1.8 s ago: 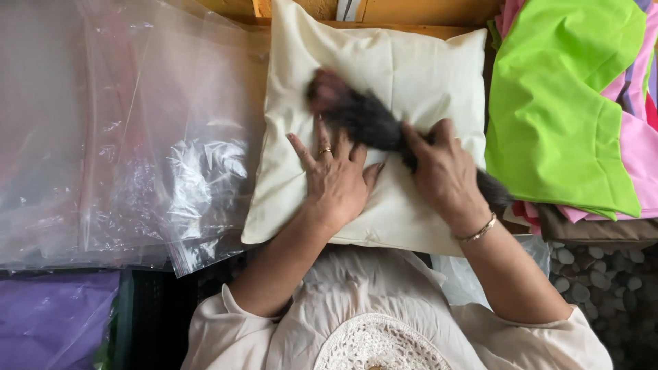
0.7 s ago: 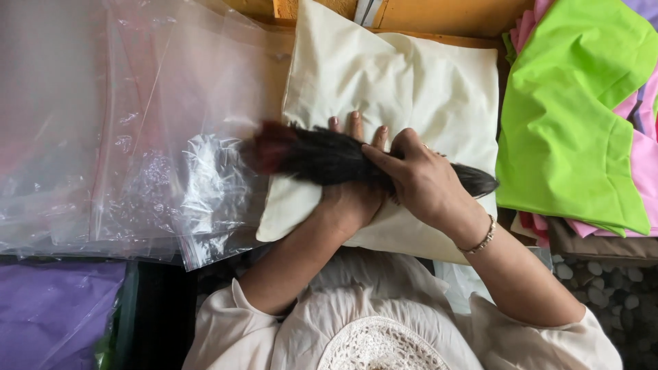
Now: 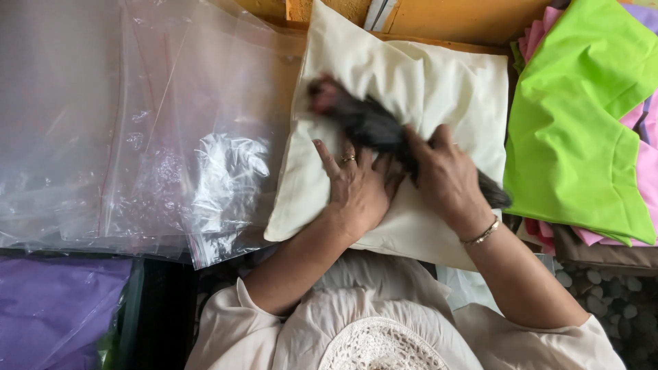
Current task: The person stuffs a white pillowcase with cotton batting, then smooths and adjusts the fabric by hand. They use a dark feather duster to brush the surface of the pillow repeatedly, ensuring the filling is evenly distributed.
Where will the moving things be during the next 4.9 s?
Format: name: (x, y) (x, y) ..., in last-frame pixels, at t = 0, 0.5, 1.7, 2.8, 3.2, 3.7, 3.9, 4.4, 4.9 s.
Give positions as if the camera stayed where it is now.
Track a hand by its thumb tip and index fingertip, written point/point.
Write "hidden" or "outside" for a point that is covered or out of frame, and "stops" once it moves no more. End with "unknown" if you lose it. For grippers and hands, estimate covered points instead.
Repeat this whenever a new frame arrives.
dark feather duster: (403, 142) (414, 172) (485, 164) (513, 155) (495, 133) (480, 117) (448, 112) (457, 101) (510, 148)
left hand: (403, 175)/(391, 140) (394, 149)/(367, 114) (403, 177)/(389, 138) (427, 205)/(409, 148) (429, 202)/(404, 148) (429, 201)/(406, 149) (426, 201)/(406, 150) (425, 204)/(404, 150) (423, 197)/(398, 145)
right hand: (422, 170)/(413, 127) (450, 195)/(435, 158) (495, 187)/(490, 158) (513, 182)/(521, 146) (484, 155)/(490, 117) (474, 136)/(471, 108) (441, 139)/(446, 104) (454, 119)/(454, 92) (511, 169)/(514, 140)

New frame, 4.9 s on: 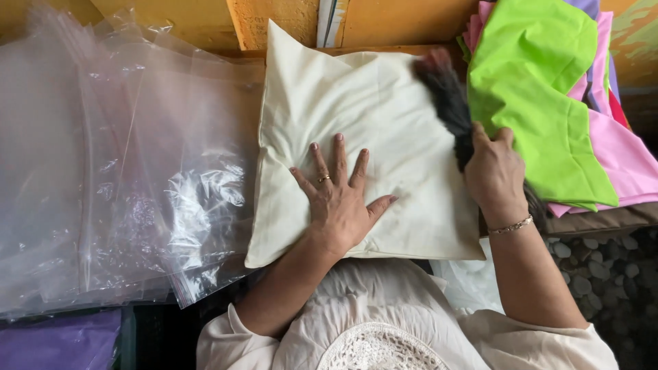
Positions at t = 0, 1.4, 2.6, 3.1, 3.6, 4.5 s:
cream white square pillow: (362, 156) (364, 156) (364, 165) (365, 163) (361, 174) (348, 193)
dark feather duster: (471, 139) (432, 158) (448, 146) (446, 151) (454, 137) (455, 138)
left hand: (394, 200)/(364, 153) (341, 152)/(329, 135) (368, 134)/(339, 94) (341, 128)/(328, 119) (337, 117)/(335, 120) (385, 167)/(369, 126)
right hand: (476, 158)/(474, 130) (441, 175)/(453, 151) (459, 156)/(448, 129) (454, 165)/(450, 143) (457, 154)/(464, 144) (461, 149)/(454, 123)

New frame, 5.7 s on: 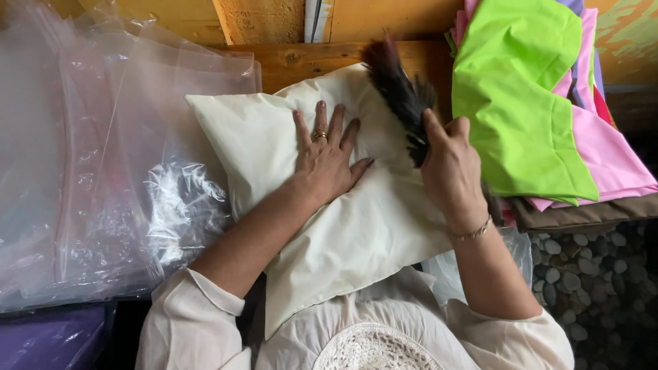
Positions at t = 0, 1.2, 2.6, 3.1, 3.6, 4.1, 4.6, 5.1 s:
cream white square pillow: (333, 190) (336, 185) (343, 150) (342, 149) (342, 150) (343, 152) (339, 144) (295, 134)
dark feather duster: (425, 129) (430, 127) (436, 141) (401, 151) (395, 148) (429, 128) (439, 105) (390, 117)
left hand: (372, 159)/(355, 118) (363, 149)/(346, 104) (336, 147)/(317, 116) (327, 146)/(306, 117) (329, 151)/(318, 126) (362, 153)/(339, 122) (329, 114)/(341, 107) (334, 122)/(318, 78)
right hand: (430, 147)/(422, 115) (430, 149)/(442, 116) (450, 162)/(441, 134) (411, 176)/(398, 136) (421, 167)/(400, 127) (438, 154)/(434, 116) (443, 132)/(446, 123) (412, 144)/(397, 106)

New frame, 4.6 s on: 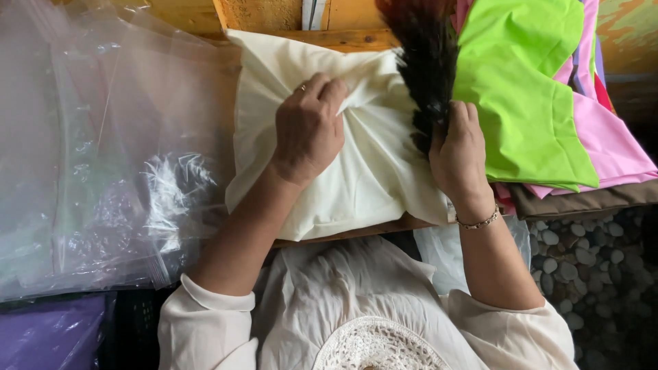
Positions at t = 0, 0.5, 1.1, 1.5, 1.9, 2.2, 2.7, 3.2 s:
cream white square pillow: (337, 136) (294, 126) (297, 124) (302, 127) (302, 129) (303, 129) (298, 126) (357, 124)
dark feather duster: (438, 98) (388, 108) (413, 128) (431, 133) (376, 148) (451, 113) (443, 116) hidden
left hand: (328, 105)/(340, 99) (333, 114)/(316, 69) (344, 136)/(333, 99) (344, 136)/(331, 100) (341, 134)/(325, 112) (342, 135)/(333, 103) (325, 144)/(309, 110) (331, 114)/(341, 114)
right hand: (442, 124)/(444, 116) (410, 136)/(396, 98) (427, 158)/(415, 126) (440, 140)/(430, 114) (394, 157)/(377, 130) (452, 123)/(453, 95) (389, 121)/(407, 107) (464, 123)/(461, 119)

